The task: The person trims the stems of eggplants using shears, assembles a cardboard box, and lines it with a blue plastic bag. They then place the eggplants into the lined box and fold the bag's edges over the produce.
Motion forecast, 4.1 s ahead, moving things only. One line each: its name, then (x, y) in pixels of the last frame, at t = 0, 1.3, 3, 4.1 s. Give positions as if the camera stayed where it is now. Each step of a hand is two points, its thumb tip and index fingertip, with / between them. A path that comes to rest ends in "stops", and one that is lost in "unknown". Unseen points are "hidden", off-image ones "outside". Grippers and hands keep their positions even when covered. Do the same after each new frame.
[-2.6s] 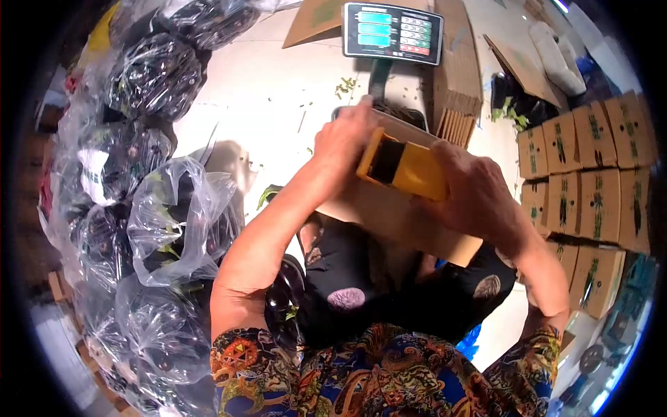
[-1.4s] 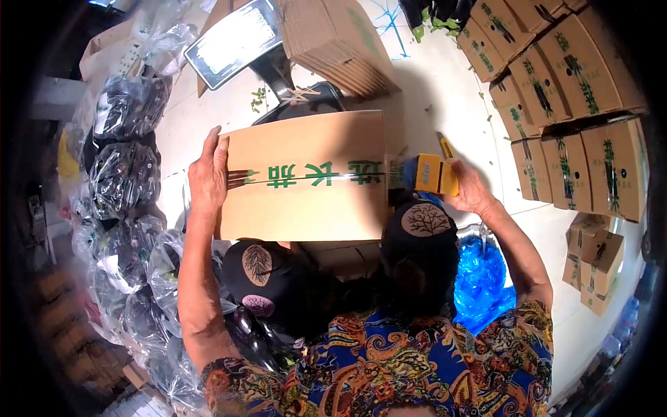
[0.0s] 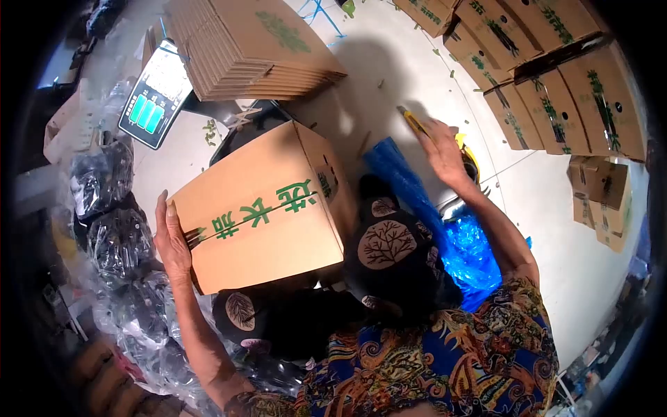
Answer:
cardboard box with green print: (263, 208) (164, 358) (279, 216) (263, 240)
left hand: (169, 207)/(166, 194) (150, 273)/(165, 249) (224, 237)/(230, 224) (180, 253)/(182, 237)
right hand: (424, 137)/(427, 123) (207, 341)/(188, 316) (327, 148)/(324, 131) (481, 203)/(483, 200)

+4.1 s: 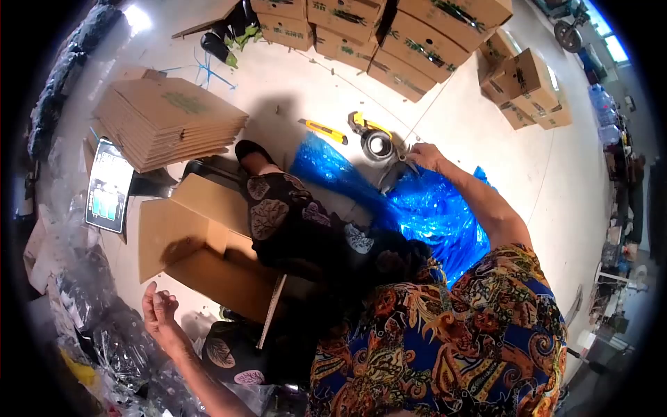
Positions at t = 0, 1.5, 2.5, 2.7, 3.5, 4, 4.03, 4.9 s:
blue plastic liner bag: (422, 203) (181, 236) (214, 272) (213, 303) (181, 321) (209, 307) stops
left hand: (157, 296)/(156, 285) (148, 307)/(142, 297) (188, 295)/(184, 262) (174, 303)/(168, 280) (163, 367)/(155, 344) (153, 318)/(147, 305) (152, 317)/(146, 304) (160, 313)/(162, 308)

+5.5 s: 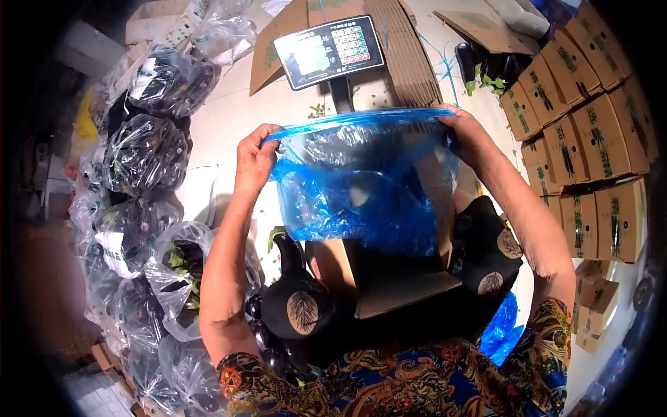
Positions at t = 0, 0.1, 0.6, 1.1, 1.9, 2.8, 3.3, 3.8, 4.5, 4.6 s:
cardboard box with green print: (386, 235) (386, 235) (386, 235) (386, 235) (386, 235) (386, 235) (386, 235) (380, 226) (401, 217) (405, 212)
blue plastic liner bag: (365, 182) (365, 171) (377, 177) (384, 173) (394, 204) (385, 219) (382, 209) (380, 205) (390, 212) (398, 205)
left hand: (276, 142)/(283, 138) (273, 132)/(281, 129) (290, 212)/(291, 207) (332, 205)/(349, 171) (390, 326)/(375, 301) (340, 303)/(328, 284) (308, 264)/(305, 262) (289, 227)/(299, 221) (272, 250)/(276, 241) (256, 271)/(257, 265)
right hand: (436, 113)/(430, 116) (428, 108)/(421, 110) (456, 159)/(447, 154) (481, 183)/(476, 179) (424, 251)/(420, 234) (432, 294)/(426, 280) (412, 293)/(406, 279) (446, 334)/(435, 326) (431, 149)/(440, 146) (437, 141)/(444, 146)

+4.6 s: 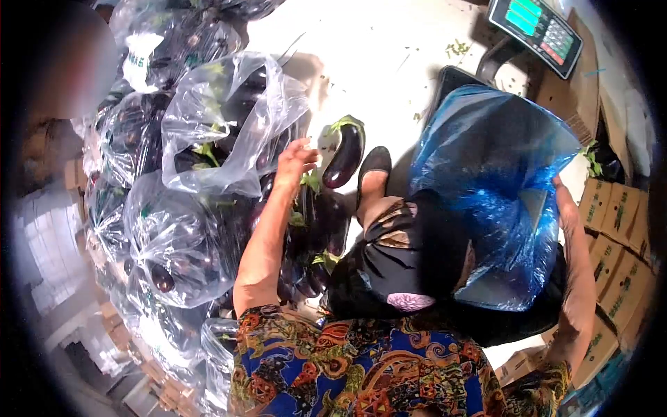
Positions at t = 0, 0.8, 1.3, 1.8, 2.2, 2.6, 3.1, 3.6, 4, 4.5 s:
blue plastic liner bag: (498, 190) (505, 180) (505, 180) (504, 173) (511, 172) (507, 193) (538, 243) (516, 183) (491, 168) (491, 168)
curved dark eggplant: hidden (277, 236) (279, 250) (323, 160) (317, 160) stops
plump purple eggplant: (261, 217) (261, 217) (261, 217) (261, 217) (265, 219) (242, 201) (579, 204) hidden hidden hidden
left hand: (313, 148)/(315, 142) (287, 251)/(258, 227) (289, 273)/(272, 248) (328, 177)/(304, 158) (274, 237)/(245, 216) (217, 222)/(246, 191) (543, 201)/(556, 132) (442, 160)/(453, 118) (416, 170)/(414, 142) (259, 200)/(246, 185)
right hand: (555, 170)/(548, 174) (602, 180)/(595, 176) (589, 183)/(583, 174) (516, 198)/(510, 184) (547, 164)/(544, 149) (551, 203)/(549, 208) (601, 197)/(571, 172) (480, 159)/(467, 149) (467, 194)/(471, 165) (573, 159)/(577, 146)

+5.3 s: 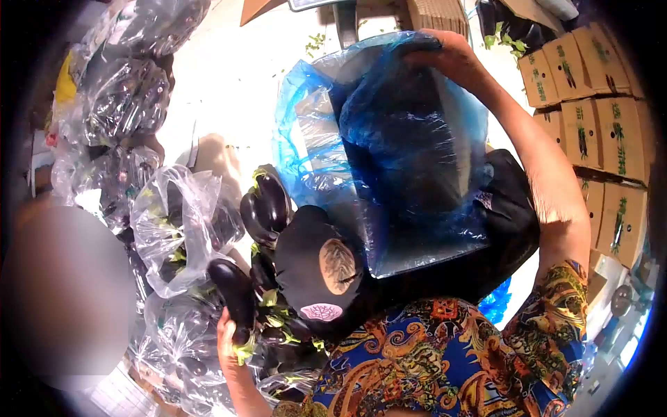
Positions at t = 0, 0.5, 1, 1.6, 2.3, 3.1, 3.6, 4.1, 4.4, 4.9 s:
blue plastic liner bag: (384, 151) (395, 151) (378, 151) (381, 157) (374, 142) stops
long dark eggplant: (235, 297) (361, 170) (395, 145) (414, 154) hidden hidden hidden hidden hidden hidden
large glossy purple eggplant: hidden hidden hidden hidden (269, 277) (269, 277) (265, 270) (224, 296) (184, 268) (400, 188)
left hand: (227, 317)/(237, 301) (367, 194)/(330, 163) (406, 155)/(386, 135) (385, 178)/(387, 150) (253, 300)/(242, 290) (244, 300)/(232, 297) (270, 264)/(248, 261) (209, 302)/(207, 275) (160, 257)/(164, 205) (231, 212)/(233, 196)
right hand: (411, 59)/(405, 44) (423, 68)/(425, 51) (429, 67)/(422, 48) (447, 81)/(453, 53) (395, 178)/(390, 175) (411, 176)/(412, 170) (407, 191)/(401, 181) (388, 193)/(377, 188) (317, 194)/(292, 159) (396, 145)/(383, 149)

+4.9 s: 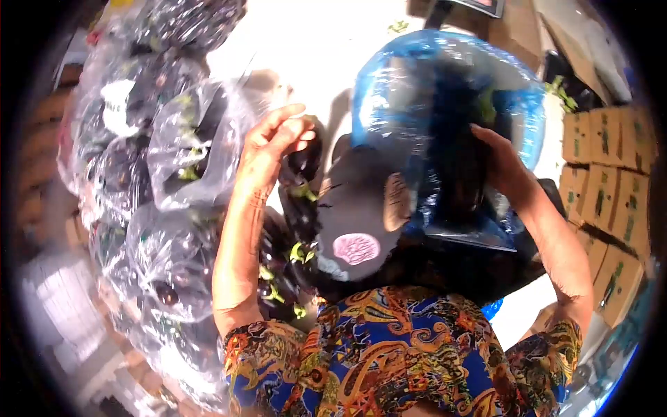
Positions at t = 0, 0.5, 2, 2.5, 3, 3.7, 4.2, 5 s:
cardboard box with green print: (453, 146) (453, 146) (479, 155) (440, 162) (454, 142) stops
blue plastic liner bag: (450, 130) (450, 130) (455, 139) (439, 143) (453, 114) (457, 118) (456, 107) (456, 107)
thick dark eggplant: (300, 214) (301, 218) (462, 161) hidden hidden hidden hidden hidden
dark eggplant with long green stem: hidden hidden hidden (292, 222) (292, 222) (294, 226) (351, 133) hidden
left hand: (298, 124)/(302, 112) (304, 206)/(287, 208) (467, 193)/(458, 147) (256, 209)/(254, 193) (313, 286)/(296, 283) (291, 222)/(289, 224) (323, 172)/(306, 99) (206, 146)/(197, 147)
right hand: (475, 127)/(459, 128) (440, 153)/(434, 148) (482, 70)/(478, 46) (485, 81)/(478, 58) (479, 107)/(476, 95) (478, 120)/(469, 106) (516, 80)/(448, 84) (451, 129)/(468, 103)

